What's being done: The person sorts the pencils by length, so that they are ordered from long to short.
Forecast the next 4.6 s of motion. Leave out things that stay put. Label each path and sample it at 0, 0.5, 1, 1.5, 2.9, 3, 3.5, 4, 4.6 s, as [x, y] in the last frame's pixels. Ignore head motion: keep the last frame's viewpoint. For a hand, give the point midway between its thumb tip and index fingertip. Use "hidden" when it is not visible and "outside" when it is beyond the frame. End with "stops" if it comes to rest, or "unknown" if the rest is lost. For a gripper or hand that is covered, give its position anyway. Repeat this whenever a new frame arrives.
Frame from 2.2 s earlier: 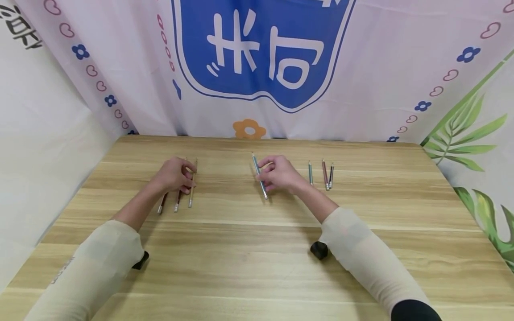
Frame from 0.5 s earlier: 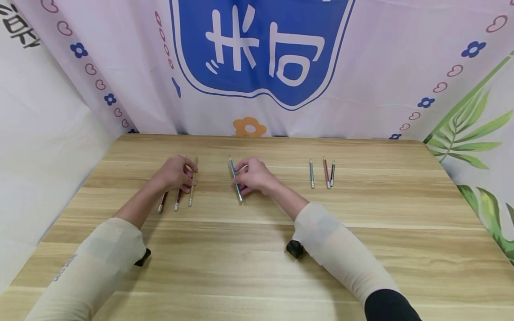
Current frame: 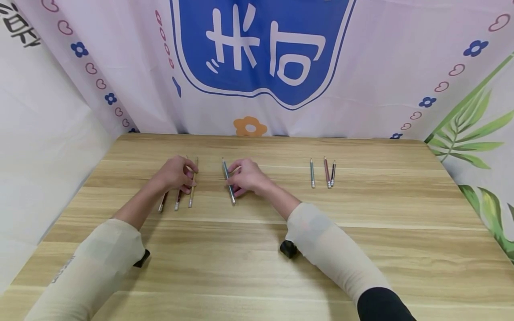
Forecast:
longer teal pencil: [228, 181] [221, 182] [219, 181] [213, 183] [207, 179] stops
right hand: [220, 179] [213, 180] [211, 179] [204, 180] [199, 177] stops

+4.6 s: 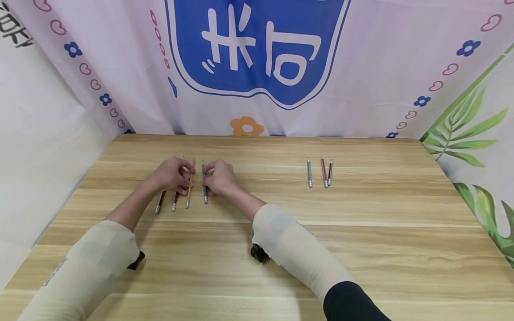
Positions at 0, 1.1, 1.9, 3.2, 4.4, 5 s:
left hand: [188, 179] [189, 175] [204, 171] [246, 171] [286, 169] [309, 166]
right hand: [196, 177] [203, 177] [230, 175] [269, 177] [308, 168] [319, 163]

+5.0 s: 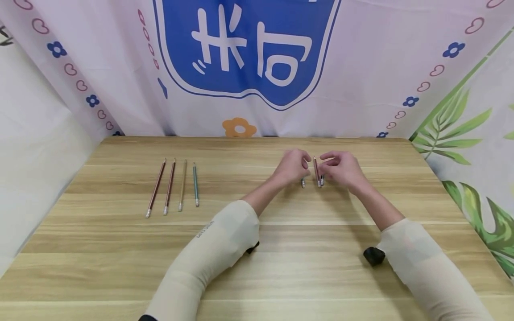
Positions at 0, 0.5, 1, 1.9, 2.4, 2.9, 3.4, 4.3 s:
short red pencil: [316, 170] [318, 178] [322, 170] [316, 161] [309, 163] [303, 159] [288, 156] [263, 158]
left hand: [302, 167] [312, 170] [311, 171] [307, 166] [306, 161] [296, 158] [283, 157] [260, 157]
right hand: [312, 163] [319, 161] [318, 160] [317, 160] [312, 160] [304, 163] [299, 164] [292, 169]

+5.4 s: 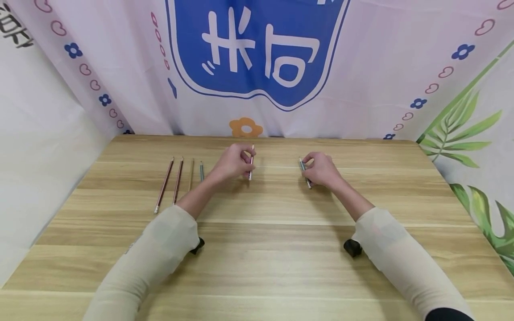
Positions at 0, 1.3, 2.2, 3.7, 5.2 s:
short red pencil: [251, 162] [227, 168] [215, 180] stops
short teal pencil: [305, 173] [302, 173] [299, 172] [283, 175] [251, 180]
left hand: [248, 163] [223, 169] [212, 178] stops
right hand: [296, 168] [292, 168] [289, 168] [273, 171] [243, 174]

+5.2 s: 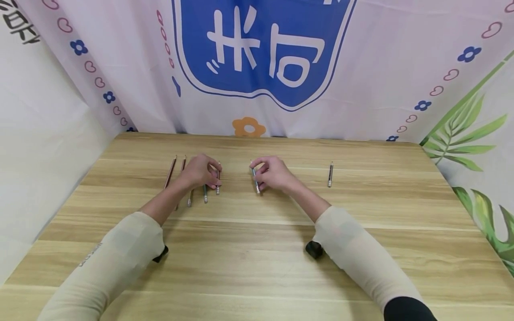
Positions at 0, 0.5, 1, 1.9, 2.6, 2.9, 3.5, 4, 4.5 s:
short teal pencil: [255, 179] [244, 181] [236, 182] [229, 180] stops
right hand: [246, 174] [235, 176] [226, 177] [219, 175] [218, 175] [217, 176] [220, 174] [236, 170] [252, 166]

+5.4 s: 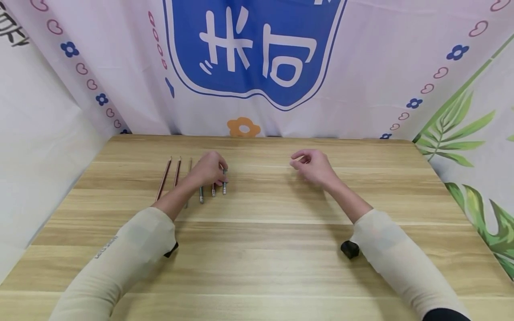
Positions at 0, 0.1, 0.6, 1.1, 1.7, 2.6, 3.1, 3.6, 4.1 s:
short black pencil: [325, 173] [325, 173] [325, 173] [325, 173] [325, 173] [325, 174] [317, 174] [307, 174] [301, 174]
right hand: [284, 161] [287, 161] [303, 161] [312, 160] [319, 163] [319, 166] [310, 166] [298, 167] [291, 165]

